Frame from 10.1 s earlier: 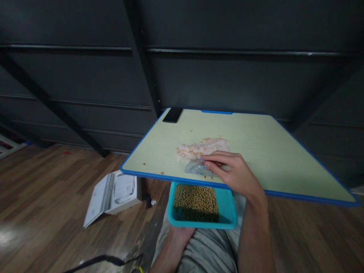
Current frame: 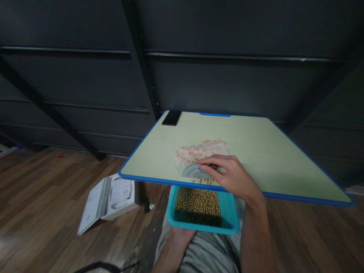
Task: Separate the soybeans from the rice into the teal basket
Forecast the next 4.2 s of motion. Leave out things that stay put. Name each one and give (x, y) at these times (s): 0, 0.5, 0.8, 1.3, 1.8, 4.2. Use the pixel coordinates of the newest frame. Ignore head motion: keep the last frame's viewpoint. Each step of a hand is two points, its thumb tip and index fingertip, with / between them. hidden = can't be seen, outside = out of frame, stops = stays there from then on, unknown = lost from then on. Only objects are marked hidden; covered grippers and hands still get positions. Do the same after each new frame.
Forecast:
clear plastic protractor: (196, 171) (199, 169) (199, 172) (207, 161) (201, 169) (195, 158)
right hand: (202, 167)/(194, 166) (207, 166)/(200, 163) (207, 168)/(200, 166) (214, 159)/(208, 157) (208, 166)/(201, 164) (203, 158)/(194, 154)

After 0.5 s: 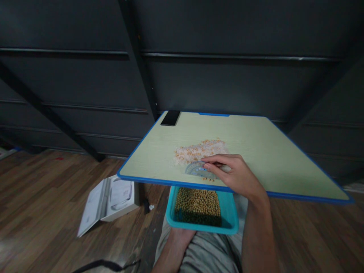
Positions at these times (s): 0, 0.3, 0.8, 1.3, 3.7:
clear plastic protractor: (198, 169) (198, 172) (206, 161) (200, 170) (194, 158)
right hand: (206, 166)/(199, 163) (206, 168)/(199, 166) (213, 159)/(207, 157) (207, 166)/(200, 164) (202, 158)/(193, 154)

